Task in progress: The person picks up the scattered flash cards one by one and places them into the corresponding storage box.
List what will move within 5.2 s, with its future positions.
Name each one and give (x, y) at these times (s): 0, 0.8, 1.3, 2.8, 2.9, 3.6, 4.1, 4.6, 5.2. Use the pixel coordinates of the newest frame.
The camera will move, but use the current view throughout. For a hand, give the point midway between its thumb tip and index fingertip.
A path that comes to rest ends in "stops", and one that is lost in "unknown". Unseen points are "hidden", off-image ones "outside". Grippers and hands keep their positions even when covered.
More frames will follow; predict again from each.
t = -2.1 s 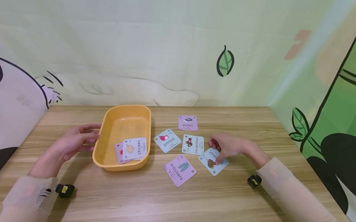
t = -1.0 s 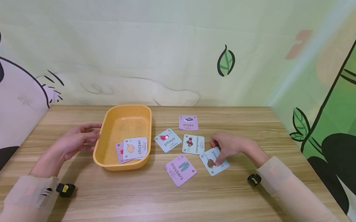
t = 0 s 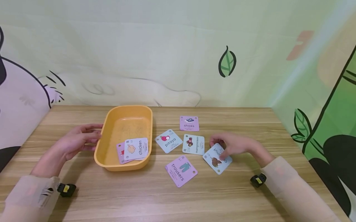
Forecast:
light blue coconut flash card: (217, 158) (222, 155) (214, 149) (177, 137) (174, 136) (152, 138) (142, 143) (133, 151) (133, 151)
right hand: (212, 150) (217, 144) (210, 139) (181, 128) (178, 128) (159, 130) (148, 132) (149, 131) (163, 127)

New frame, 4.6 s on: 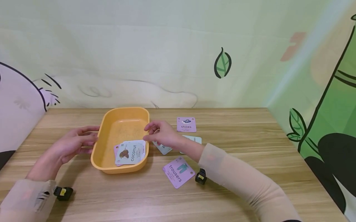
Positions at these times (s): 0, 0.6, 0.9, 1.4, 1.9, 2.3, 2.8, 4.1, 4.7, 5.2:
purple shoes flash card: (186, 125) (186, 125) (186, 125) (186, 125) (186, 125) (186, 125) (187, 124) (186, 123) (180, 123) (168, 124)
right hand: (146, 133) (160, 128) (167, 126) (178, 122) (186, 120) (187, 121) (188, 122) (189, 118) (184, 116) (174, 118)

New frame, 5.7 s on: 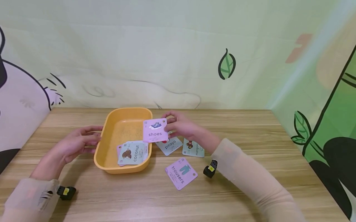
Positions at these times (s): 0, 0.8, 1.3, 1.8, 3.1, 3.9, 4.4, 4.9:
purple shoes flash card: (155, 130) (143, 135) (137, 143) stops
right hand: (162, 123) (151, 127) (148, 128) (152, 129) (182, 135) (186, 141) stops

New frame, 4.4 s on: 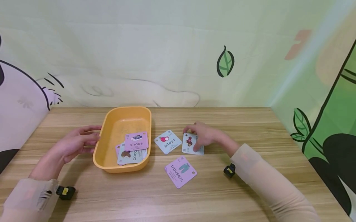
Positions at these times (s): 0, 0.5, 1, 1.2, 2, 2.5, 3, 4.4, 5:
light blue mangosteen flash card: (193, 144) (193, 143) (193, 144) (193, 144) (192, 140) (184, 136) (175, 132) (144, 136) (136, 144)
right hand: (186, 140) (186, 137) (189, 134) (190, 133) (192, 130) (186, 127) (179, 123) (151, 128) (147, 129)

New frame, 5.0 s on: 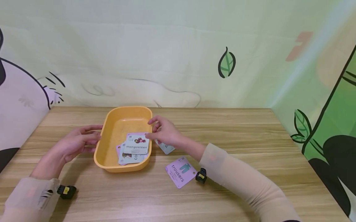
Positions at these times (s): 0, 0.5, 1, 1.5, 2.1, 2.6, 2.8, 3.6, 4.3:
light blue pitaya flash card: (168, 144) (168, 144) (168, 144) (169, 142) (170, 143) (170, 141) (170, 141) (170, 139) (170, 137)
right hand: (148, 129) (157, 130) (165, 135) (168, 137) (170, 138) (170, 135) (171, 134) (172, 131) (173, 128)

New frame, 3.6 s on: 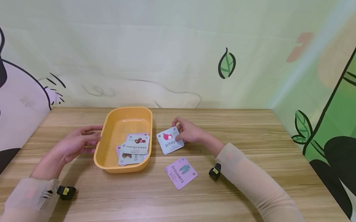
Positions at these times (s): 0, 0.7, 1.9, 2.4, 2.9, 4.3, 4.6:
light blue pitaya flash card: (170, 140) (170, 138) (164, 127) (156, 127) (147, 131) (137, 137) (137, 137)
right hand: (173, 132) (173, 129) (169, 121) (163, 121) (153, 123) (163, 141) (169, 150)

